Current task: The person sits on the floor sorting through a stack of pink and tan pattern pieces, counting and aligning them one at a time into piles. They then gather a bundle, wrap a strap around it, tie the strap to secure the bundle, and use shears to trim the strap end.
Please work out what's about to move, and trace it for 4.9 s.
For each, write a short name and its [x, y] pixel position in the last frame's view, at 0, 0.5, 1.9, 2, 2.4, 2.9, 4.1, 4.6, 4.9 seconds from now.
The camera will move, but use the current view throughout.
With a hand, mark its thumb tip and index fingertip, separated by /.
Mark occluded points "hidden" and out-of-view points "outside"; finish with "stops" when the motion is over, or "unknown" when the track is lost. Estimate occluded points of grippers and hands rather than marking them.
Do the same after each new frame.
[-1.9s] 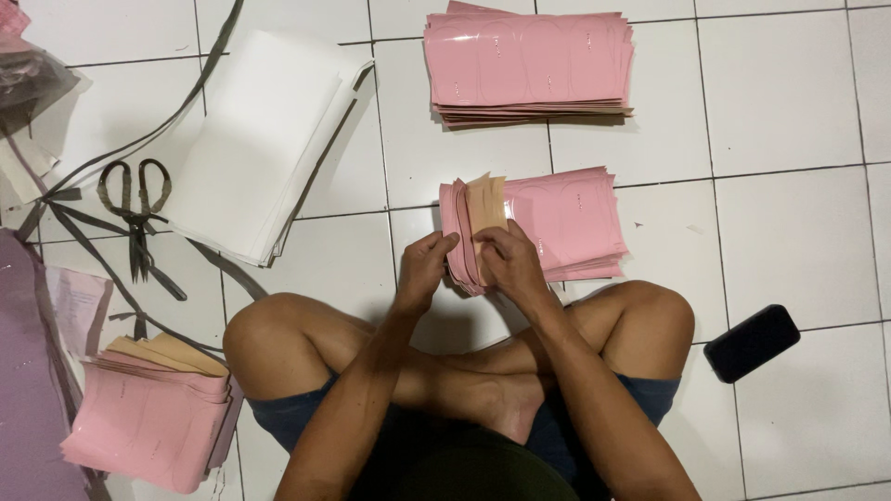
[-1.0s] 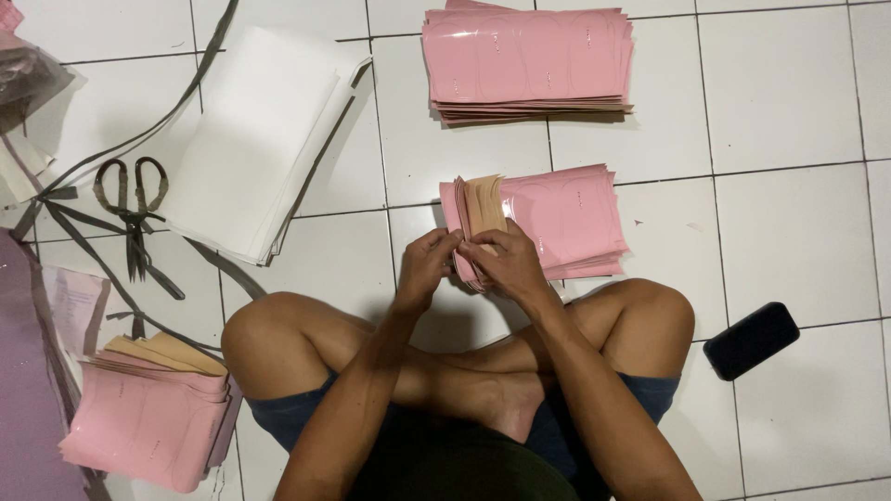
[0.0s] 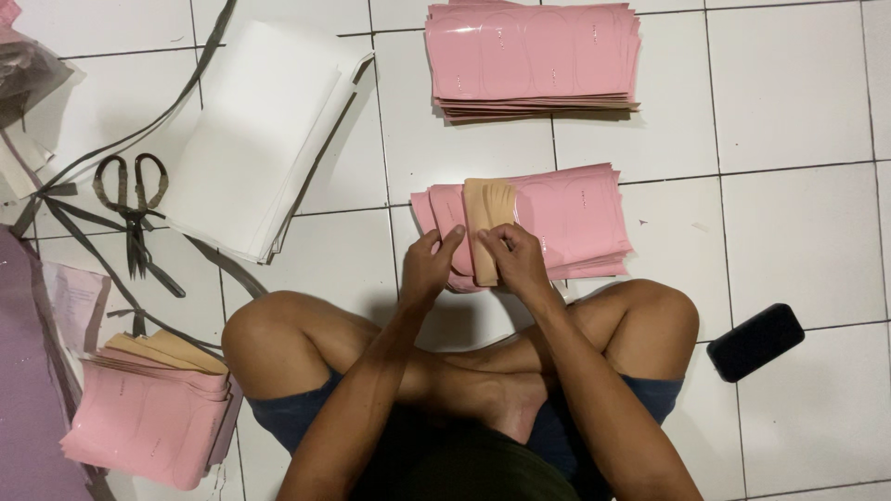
glossy pink sheet bundle: [537, 223] [537, 221] [537, 222] [537, 221] [547, 220] [524, 220] [541, 51] stops
glossy pink sheet bundle: hidden hidden hidden hidden hidden [543, 273] [529, 233] [523, 226] [526, 225]
left hand: [458, 232]/[452, 251] [476, 255]/[476, 239] [447, 237]/[451, 227] [449, 235]/[454, 226] [465, 236]/[457, 225] [467, 234]/[464, 218] [452, 243]/[426, 233] [457, 234]/[459, 224] [454, 230]/[464, 242]
right hand: [481, 233]/[486, 239] [483, 231]/[497, 219] [461, 250]/[476, 236] [465, 246]/[476, 238] [495, 243]/[497, 239] [509, 300]/[487, 297] [512, 234]/[524, 211] [474, 248]/[486, 223] [454, 261]/[478, 239]

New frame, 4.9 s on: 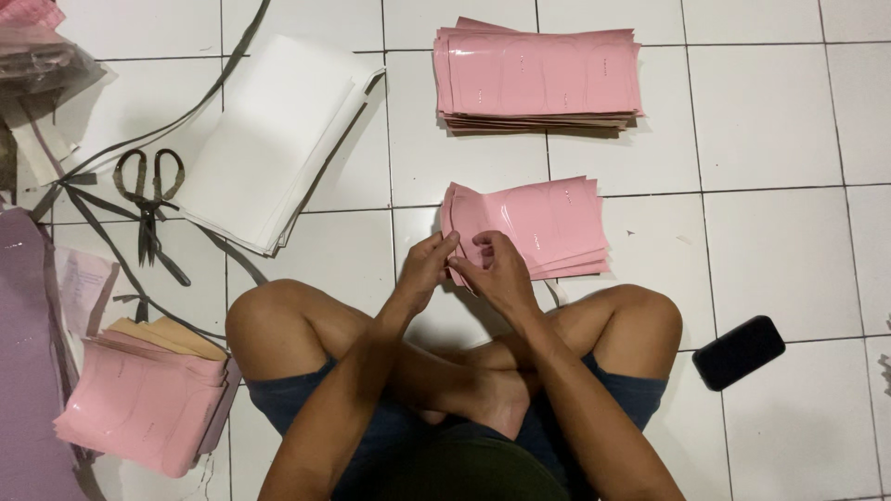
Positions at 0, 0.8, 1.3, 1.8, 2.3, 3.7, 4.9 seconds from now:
right hand: [453, 261]/[476, 242] [469, 249]/[472, 247] [477, 247]/[473, 240] [478, 247]/[479, 236] [484, 247]/[484, 234] [470, 252]/[477, 253] [479, 249]/[473, 243]

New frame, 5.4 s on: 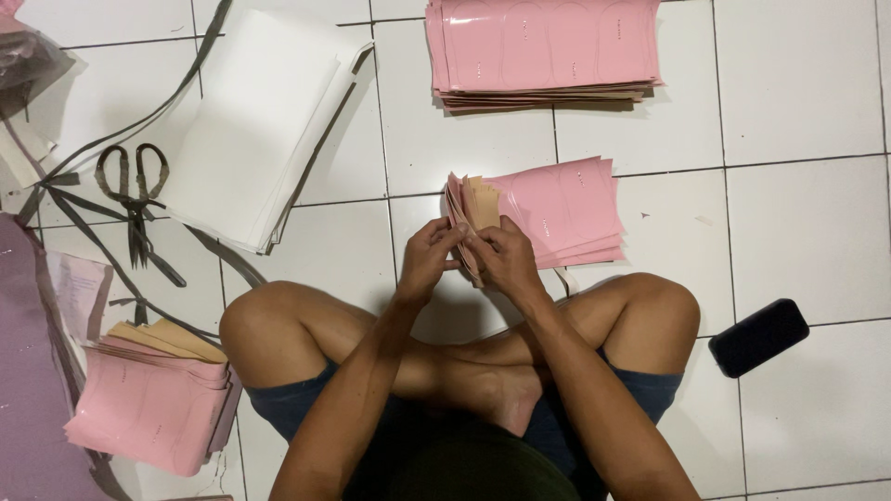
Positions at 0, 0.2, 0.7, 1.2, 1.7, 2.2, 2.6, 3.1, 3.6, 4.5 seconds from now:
glossy pink sheet bundle: [535, 217] [533, 217] [533, 217] [534, 216] [527, 215] [520, 220] [513, 224] [463, 246] [509, 214] [487, 226]
left hand: [461, 227]/[459, 221] [458, 228]/[456, 224] [455, 228]/[457, 241] [459, 234]/[453, 223] [430, 214]/[444, 231] [453, 239]/[446, 209] [437, 236]/[442, 204] [362, 254]/[373, 241] [417, 242]/[420, 213] [418, 229]/[388, 198]
right hand: [468, 238]/[472, 238] [467, 240]/[480, 247] [465, 245]/[477, 246] [468, 242]/[480, 244] [477, 255]/[481, 230] [577, 216]/[631, 194] [584, 212]/[588, 209] [561, 244]/[548, 227] [594, 242]/[591, 220] [556, 242]/[548, 206]

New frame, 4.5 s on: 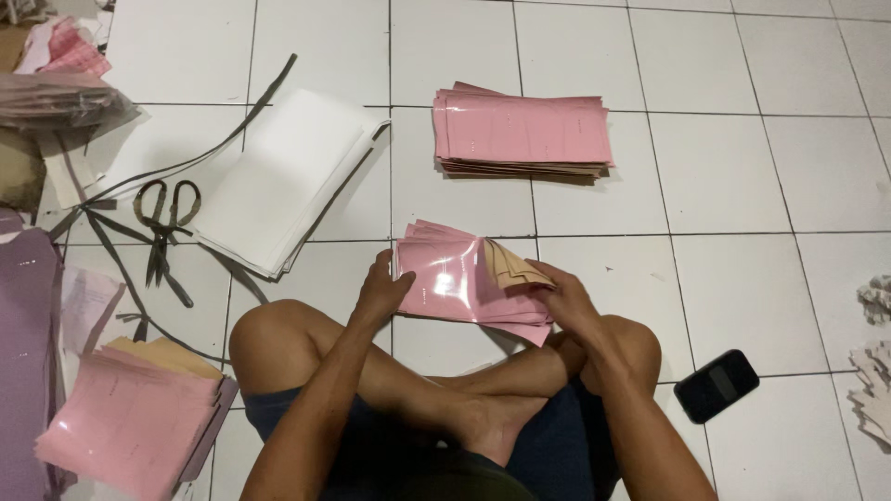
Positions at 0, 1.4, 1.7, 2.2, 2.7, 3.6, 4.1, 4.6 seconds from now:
glossy pink sheet bundle: [473, 280] [545, 112] [521, 128] stops
stack of white sheets: [287, 181] [287, 181] [287, 181] [287, 181] [287, 175] [289, 170] [288, 169] [265, 151]
left hand: [413, 275]/[388, 249] [431, 111]/[421, 106] [348, 216]/[339, 210] [248, 217]/[245, 224] [244, 201]/[240, 210] [244, 201]/[245, 208] [251, 201]/[248, 199] [238, 143]/[241, 134]
right hand: [533, 290]/[526, 260] [648, 119]/[650, 122] [563, 260]/[565, 255] [495, 322]/[497, 309] [494, 317]/[499, 306] [491, 318]/[498, 311] [491, 318]/[497, 309] [405, 304]/[390, 306]

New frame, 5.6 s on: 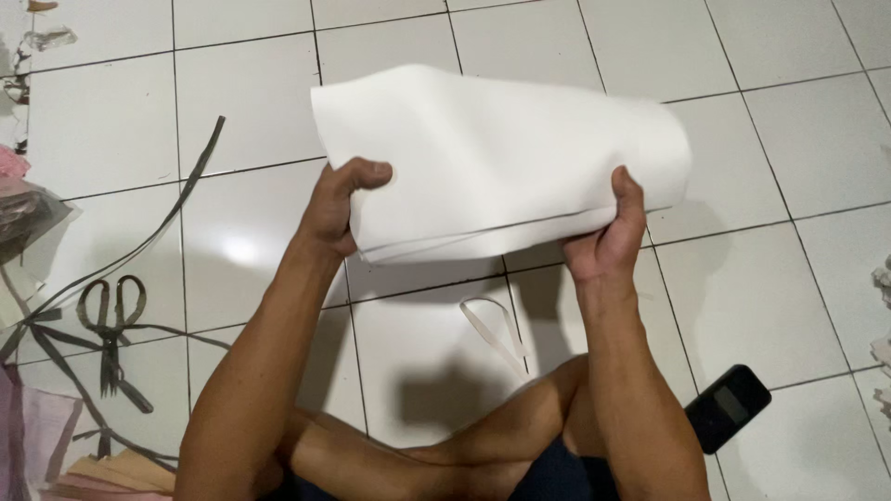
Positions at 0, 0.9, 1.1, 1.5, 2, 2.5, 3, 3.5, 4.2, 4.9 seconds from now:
stack of white sheets: [494, 164] [471, 166] [472, 164] [472, 156] stops
thin pale strap: [496, 333] [496, 333] [496, 333] [482, 315] [427, 342] [440, 330] [443, 328] [430, 332] [454, 323] [454, 329]
left hand: [380, 169]/[390, 164] [400, 164]/[401, 171] [408, 169]/[371, 152] [414, 311]/[377, 279] [406, 405]/[403, 377] outside/[186, 493] outside/[189, 488] [243, 398]/[238, 376] [448, 397]/[457, 372] [462, 400]/[467, 360]
right hand: [619, 173]/[597, 150] [549, 178]/[539, 178] [535, 199]/[537, 202] [487, 348]/[503, 307] [460, 342]/[460, 329] [460, 334]/[466, 308] [459, 348]/[476, 316] [446, 351]/[446, 337] [569, 416]/[582, 397] [562, 401]/[571, 388]

